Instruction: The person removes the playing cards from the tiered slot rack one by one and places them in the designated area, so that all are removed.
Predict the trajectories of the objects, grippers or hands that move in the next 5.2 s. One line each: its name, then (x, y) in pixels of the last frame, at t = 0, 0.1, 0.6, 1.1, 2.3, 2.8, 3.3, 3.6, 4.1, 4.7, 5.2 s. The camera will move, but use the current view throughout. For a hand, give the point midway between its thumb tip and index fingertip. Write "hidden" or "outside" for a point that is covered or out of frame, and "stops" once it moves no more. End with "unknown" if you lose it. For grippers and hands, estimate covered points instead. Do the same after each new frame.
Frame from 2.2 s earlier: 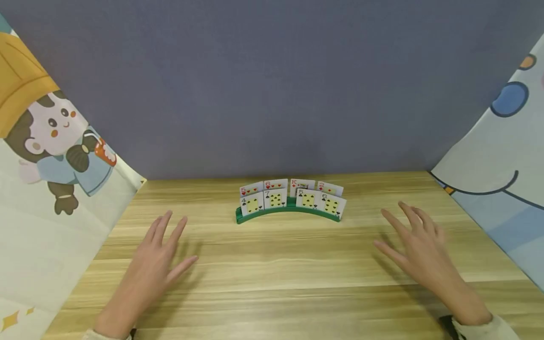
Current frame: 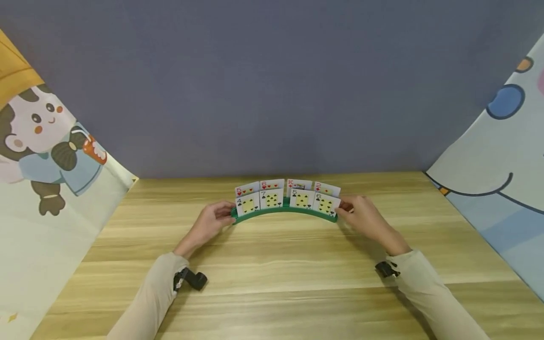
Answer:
six of spades card: (326, 205) (326, 205) (332, 205) (345, 205) (353, 206) (354, 210) stops
right hand: (338, 211) (338, 211) (347, 212) (360, 210) (366, 205) (364, 209) (365, 209) (367, 210) (366, 212) (361, 207) (344, 201)

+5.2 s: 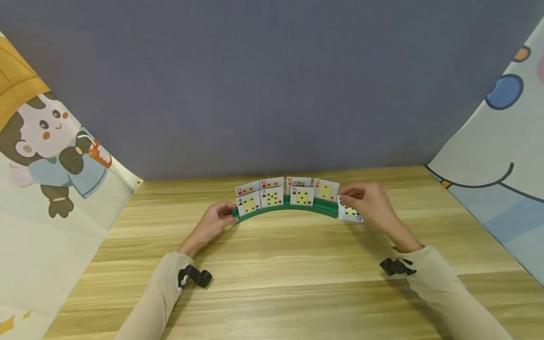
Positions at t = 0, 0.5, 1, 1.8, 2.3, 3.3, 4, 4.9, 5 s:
five of spades card: (302, 196) (302, 196) (302, 196) (301, 198) (301, 198) (302, 198) (307, 195) (325, 195) (327, 193)
right hand: (343, 197) (320, 188) (311, 185) (312, 191) (311, 192) (311, 197) (317, 192) (337, 193) (340, 193)

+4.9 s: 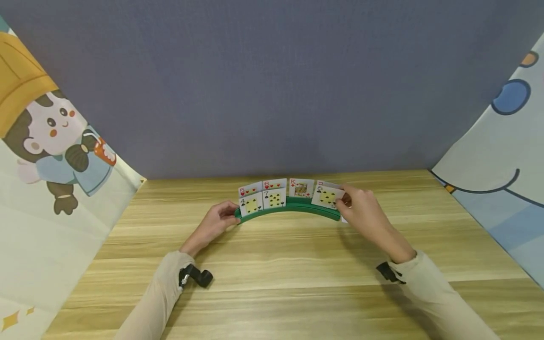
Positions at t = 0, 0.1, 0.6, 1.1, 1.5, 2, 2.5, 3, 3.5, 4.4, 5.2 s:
five of spades card: (327, 197) (330, 195) (348, 188) (365, 183) (365, 190) (374, 196) (383, 210) (381, 210) stops
right hand: (340, 195) (343, 195) (364, 195) (380, 191) (380, 190) (389, 195) (398, 210) (395, 210) (395, 211) (383, 194) (328, 197)

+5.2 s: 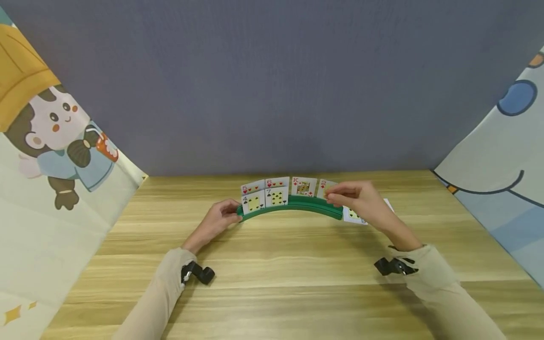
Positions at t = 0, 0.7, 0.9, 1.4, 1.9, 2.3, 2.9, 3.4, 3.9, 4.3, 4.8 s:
seven of spades card: (276, 196) (276, 196) (276, 196) (277, 198) (275, 199) (275, 199) (275, 198) (279, 199) (288, 196) (298, 203) (333, 192)
right hand: (331, 196) (291, 189) (292, 190) (292, 199) (288, 198) (287, 198) (288, 196) (288, 193) (302, 191) (313, 198) (351, 187)

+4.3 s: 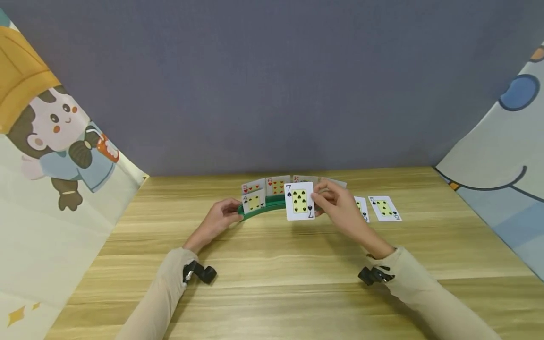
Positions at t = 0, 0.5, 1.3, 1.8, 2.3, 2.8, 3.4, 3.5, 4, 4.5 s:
seven of spades card: (299, 201) (334, 191) (388, 177) (404, 182) (411, 193) (415, 204) (417, 209) stops
right hand: (315, 196) (352, 185) (408, 171) (423, 175) (428, 186) (433, 197) (435, 204) (436, 204) (432, 201) (438, 201)

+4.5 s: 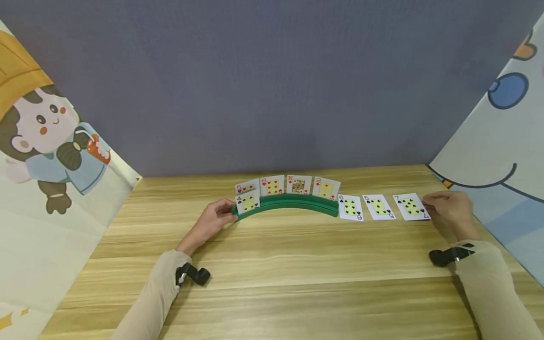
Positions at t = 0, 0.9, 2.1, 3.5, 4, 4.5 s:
right hand: (432, 199) (408, 178) (353, 174) (259, 187) (257, 192) (261, 199)

